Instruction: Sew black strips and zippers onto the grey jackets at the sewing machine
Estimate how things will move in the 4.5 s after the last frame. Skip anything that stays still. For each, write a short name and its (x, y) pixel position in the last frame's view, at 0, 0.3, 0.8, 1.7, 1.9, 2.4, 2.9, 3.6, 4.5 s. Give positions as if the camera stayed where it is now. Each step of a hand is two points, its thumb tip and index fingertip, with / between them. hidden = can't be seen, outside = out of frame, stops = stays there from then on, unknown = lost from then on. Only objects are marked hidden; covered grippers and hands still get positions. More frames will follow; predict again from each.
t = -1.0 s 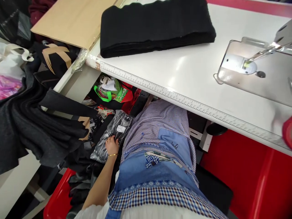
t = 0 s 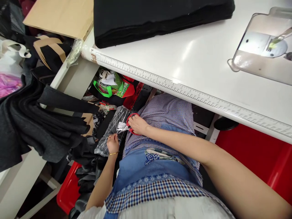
clear plastic bag of black zippers: (113, 130) (113, 129) (113, 129) (116, 129) (116, 130) (116, 130) (116, 130) (127, 113) (127, 113)
red-handled scissors: (128, 126) (127, 127) (124, 123) (117, 128) (118, 126) (129, 125) outside outside outside
stack of black fabric strips: (161, 17) (161, 17) (161, 17) (161, 17) (161, 17) (161, 17) (161, 17) (145, 11) (170, 31)
left hand: (116, 135)/(117, 134) (116, 135)/(117, 135) (117, 138)/(119, 138) (119, 140)/(119, 141) (119, 140)/(117, 142) (114, 137)/(111, 139) (120, 135)/(116, 131) (187, 18)/outside (187, 84)/(221, 60)
right hand: (131, 128)/(130, 123) (129, 127)/(128, 125) (128, 128)/(130, 123) (119, 129)/(121, 125) (121, 127)/(122, 123) (134, 130)/(137, 122) outside outside (251, 72)/(233, 61)

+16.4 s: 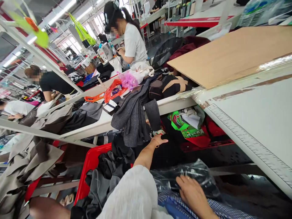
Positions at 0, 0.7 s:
clear plastic bag of black zippers: (182, 179) (170, 179)
stack of black fabric strips: (167, 152) (159, 153)
left hand: (168, 139)/(164, 135) (150, 182)/(148, 178)
right hand: (186, 186)/(177, 182) (187, 181)/(183, 179)

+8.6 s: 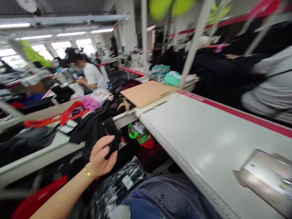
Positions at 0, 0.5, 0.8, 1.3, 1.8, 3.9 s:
grey and black jacket piece: hidden outside outside outside (131, 157) (228, 97)
left hand: (109, 148)/(108, 139) outside (84, 214)/outside (64, 186)/(71, 191) (122, 213)/(125, 158) (236, 86)/(230, 90)

